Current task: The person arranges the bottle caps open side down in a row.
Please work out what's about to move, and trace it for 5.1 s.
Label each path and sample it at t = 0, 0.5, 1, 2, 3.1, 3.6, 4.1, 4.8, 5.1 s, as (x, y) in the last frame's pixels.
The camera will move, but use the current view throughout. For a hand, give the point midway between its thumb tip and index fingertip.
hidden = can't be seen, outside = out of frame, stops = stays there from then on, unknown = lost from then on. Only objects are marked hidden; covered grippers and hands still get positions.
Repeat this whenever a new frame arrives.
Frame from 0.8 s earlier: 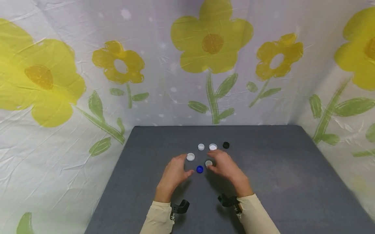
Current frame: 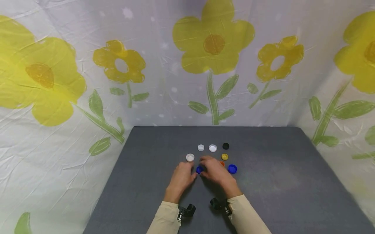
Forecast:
small blue bottle cap: (199, 170) (199, 170) (199, 166) (196, 162) (189, 175) (183, 190) (182, 195) (184, 197) (184, 197)
left hand: (192, 170) (194, 170) (194, 166) (191, 162) (184, 174) (179, 189) (177, 194) (177, 187) (182, 170)
right hand: (197, 168) (197, 170) (197, 165) (196, 161) (187, 175) (182, 189) (181, 193) (184, 185) (194, 168)

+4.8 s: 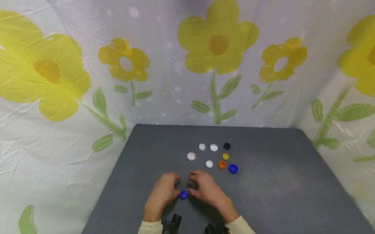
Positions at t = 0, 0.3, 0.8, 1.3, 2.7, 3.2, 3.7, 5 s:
left hand: (178, 185) (184, 169) (198, 156) (202, 159) (205, 162) (203, 163) (202, 166) (200, 160)
right hand: (185, 184) (196, 167) (206, 156) (209, 158) (208, 163) (207, 163) (205, 166) (206, 161)

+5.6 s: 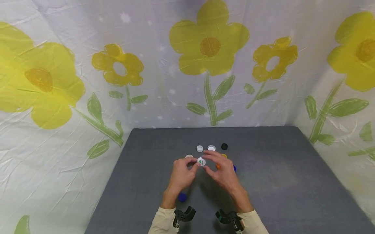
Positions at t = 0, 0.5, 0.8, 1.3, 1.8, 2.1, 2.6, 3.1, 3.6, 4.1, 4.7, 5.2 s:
white bottle cap with green logo: (201, 162) (202, 162) (203, 162) (201, 169) (198, 181) (198, 188) (197, 194) stops
left hand: (196, 162) (196, 161) (197, 162) (197, 169) (194, 182) (193, 187) (192, 193) (191, 195) (194, 177) (204, 164) (212, 161) (214, 166)
right hand: (199, 162) (200, 163) (200, 162) (199, 169) (196, 181) (196, 188) (196, 193) (196, 194) (206, 174) (216, 162) (219, 161) (219, 165)

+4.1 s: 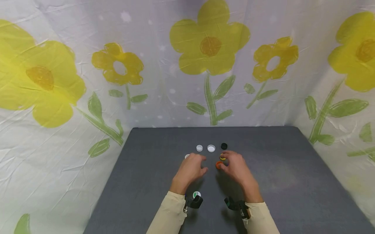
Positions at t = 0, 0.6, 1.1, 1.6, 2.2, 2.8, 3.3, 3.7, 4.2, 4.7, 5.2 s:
orange bottle cap: (219, 165) (219, 165) (219, 165) (220, 166) (219, 163) (214, 164) (211, 169) (210, 170) (212, 167) (210, 165) (209, 164)
left hand: (204, 163) (212, 161) (213, 165) (215, 163) (214, 162) (210, 163) (206, 169) (205, 170) (206, 167) (206, 165) (203, 163)
right hand: (216, 161) (219, 161) (219, 165) (219, 167) (217, 164) (212, 164) (209, 169) (208, 171) (210, 168) (210, 165) (208, 164)

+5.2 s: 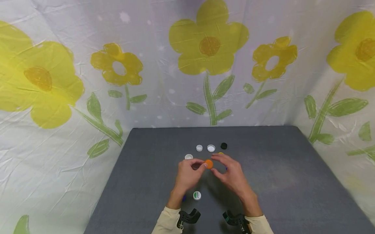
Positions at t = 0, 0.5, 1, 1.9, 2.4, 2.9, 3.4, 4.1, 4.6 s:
orange bottle cap: (209, 164) (211, 164) (211, 166) (212, 183) (212, 190) (211, 193) stops
left hand: (203, 163) (203, 163) (205, 167) (207, 182) (206, 189) (207, 192) (205, 189) (214, 166) (222, 162)
right hand: (207, 164) (208, 165) (209, 168) (210, 183) (210, 189) (209, 193) (211, 191) (226, 168) (231, 163)

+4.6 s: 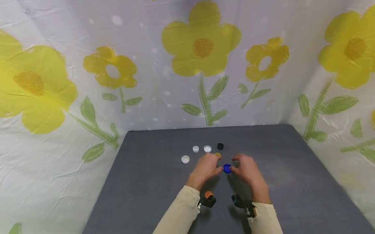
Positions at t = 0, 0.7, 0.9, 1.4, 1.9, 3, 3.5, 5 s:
large blue bottle cap: (227, 168) (227, 168) (227, 168) (228, 168) (227, 166) (218, 167) (216, 169) (214, 161)
left hand: (218, 163) (219, 169) (219, 169) (220, 168) (221, 165) (212, 166) (209, 169) (208, 161)
right hand: (228, 163) (228, 168) (228, 169) (228, 169) (228, 166) (218, 168) (214, 169) (213, 160)

